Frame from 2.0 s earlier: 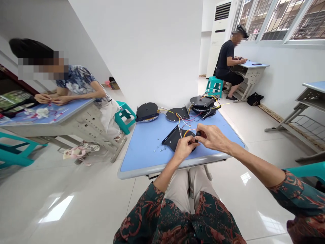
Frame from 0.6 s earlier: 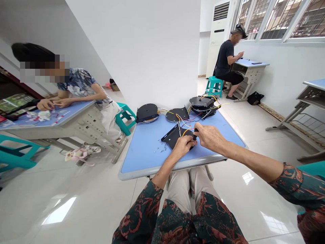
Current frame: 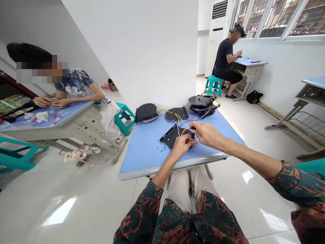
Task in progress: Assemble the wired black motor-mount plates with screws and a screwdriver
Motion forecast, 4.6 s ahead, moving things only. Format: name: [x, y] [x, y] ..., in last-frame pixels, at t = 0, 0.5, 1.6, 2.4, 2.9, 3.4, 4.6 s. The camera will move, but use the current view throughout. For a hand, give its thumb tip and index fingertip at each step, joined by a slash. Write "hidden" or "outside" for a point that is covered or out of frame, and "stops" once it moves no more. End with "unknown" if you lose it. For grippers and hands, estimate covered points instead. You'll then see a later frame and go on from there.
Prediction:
black-handled screwdriver: [193, 133] [193, 133] [193, 133] [192, 131] [194, 131] [208, 133] [207, 136]
left hand: [196, 142]/[190, 144] [197, 141]/[191, 143] [196, 142]/[191, 143] [195, 141]/[192, 142] [194, 144]/[194, 143] [193, 144]/[193, 143] [164, 135]/[167, 138]
right hand: [195, 132]/[189, 131] [193, 132]/[188, 133] [193, 132]/[188, 132] [195, 131]/[188, 130] [194, 131]/[188, 127] [212, 127]/[212, 126] [211, 130]/[211, 128]

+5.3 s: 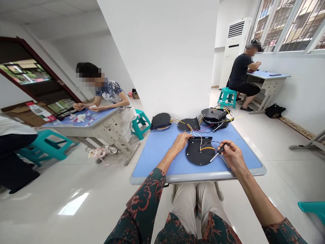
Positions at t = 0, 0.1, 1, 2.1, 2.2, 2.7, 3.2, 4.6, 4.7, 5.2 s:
black-handled screwdriver: [218, 152] [218, 148] [203, 128] [200, 130] [200, 129] [197, 131] [202, 129] stops
left hand: [187, 138]/[194, 137] [188, 139]/[193, 134] [194, 148]/[195, 143] [194, 142]/[199, 139] [194, 143]/[199, 139] [198, 139]/[200, 141] stops
right hand: [224, 145]/[222, 143] [223, 141]/[222, 138] [203, 125]/[202, 123] [201, 130]/[194, 126] [202, 130]/[195, 124] [198, 131]/[191, 127] [196, 130]/[201, 131] [195, 130]/[197, 127] stops

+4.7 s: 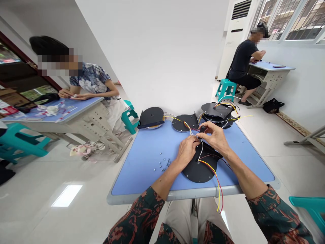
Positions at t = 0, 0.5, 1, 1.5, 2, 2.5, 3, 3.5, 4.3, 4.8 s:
black-handled screwdriver: [201, 131] [201, 132] [201, 133] [200, 133] [200, 133] [201, 132] [201, 131] [211, 125] [217, 146] [229, 162]
black round mount plate with flange: [201, 163] [201, 163] [201, 163] [200, 163] [201, 163] [201, 163] [200, 163] [200, 159] [200, 159] [204, 157]
left hand: [197, 143]/[200, 143] [199, 143]/[199, 144] [198, 143]/[198, 145] [198, 143]/[198, 145] [198, 143]/[199, 145] [198, 143]/[199, 145] [197, 145]/[199, 146] [185, 141]/[186, 143] [183, 175]/[181, 163] [190, 159]/[190, 144]
right hand: [196, 133]/[199, 129] [197, 133]/[197, 129] [198, 133]/[195, 127] [201, 134]/[195, 125] [201, 133]/[196, 125] [200, 133]/[195, 126] [202, 129]/[201, 127] [215, 120]/[215, 119] [219, 138]/[217, 138] [232, 157]/[231, 155]

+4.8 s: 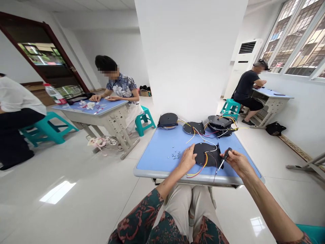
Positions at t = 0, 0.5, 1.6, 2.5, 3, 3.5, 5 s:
black-handled screwdriver: [225, 157] [210, 131] [207, 133] stops
left hand: [195, 155]/[196, 144] [197, 145]/[202, 138] [197, 131]/[202, 137] [196, 129]/[203, 137] [197, 129]/[203, 138] [205, 133]/[206, 136] [204, 140]/[204, 143]
right hand: [227, 152]/[227, 154] [211, 128]/[211, 127] [208, 132]/[207, 130] [208, 133]/[206, 131] [208, 131]/[205, 130] [207, 132]/[203, 131] [208, 131]/[203, 128]

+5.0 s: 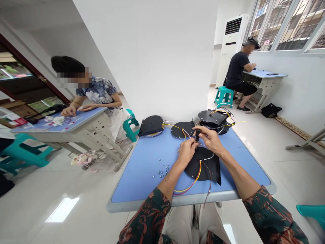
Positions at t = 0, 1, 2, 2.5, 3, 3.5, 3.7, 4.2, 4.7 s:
black-handled screwdriver: [197, 136] [197, 135] [199, 134] [197, 135] [197, 135] [199, 133] [199, 135] [201, 134] [209, 131]
left hand: [196, 143]/[197, 146] [198, 144]/[198, 145] [199, 143]/[197, 145] [197, 144]/[197, 147] [199, 144]/[196, 146] [198, 143]/[199, 146] [198, 144]/[198, 146] [196, 147]/[198, 148] [190, 143]/[192, 144]
right hand: [199, 134]/[192, 130] [197, 135]/[192, 129] [194, 135]/[194, 130] [197, 135]/[193, 131] [198, 135]/[194, 130] [201, 135]/[196, 128] [198, 134]/[195, 130] [202, 135]/[199, 128] [212, 126]/[215, 120]

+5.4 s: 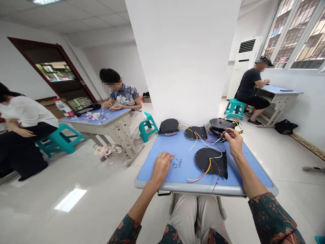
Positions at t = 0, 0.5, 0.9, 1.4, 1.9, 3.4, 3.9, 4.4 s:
black-handled screwdriver: [221, 138] [236, 158] hidden hidden hidden hidden hidden hidden
black round mount plate with flange: [211, 161] [210, 161] [211, 162] [211, 160] [213, 158] [189, 118] [185, 121] hidden
round gold housing with colored wires: hidden hidden hidden hidden [208, 164] hidden [170, 138] [169, 122]
left hand: [171, 157]/[174, 159] [198, 159]/[197, 153] [198, 158]/[198, 155] [194, 151]/[200, 158] [202, 154]/[197, 145] unknown
right hand: [224, 133]/[226, 129] [231, 153]/[230, 151] [226, 156]/[228, 165] [225, 161]/[223, 167] [226, 161]/[227, 167] [193, 124]/[194, 124] [190, 127]/[191, 129] unknown

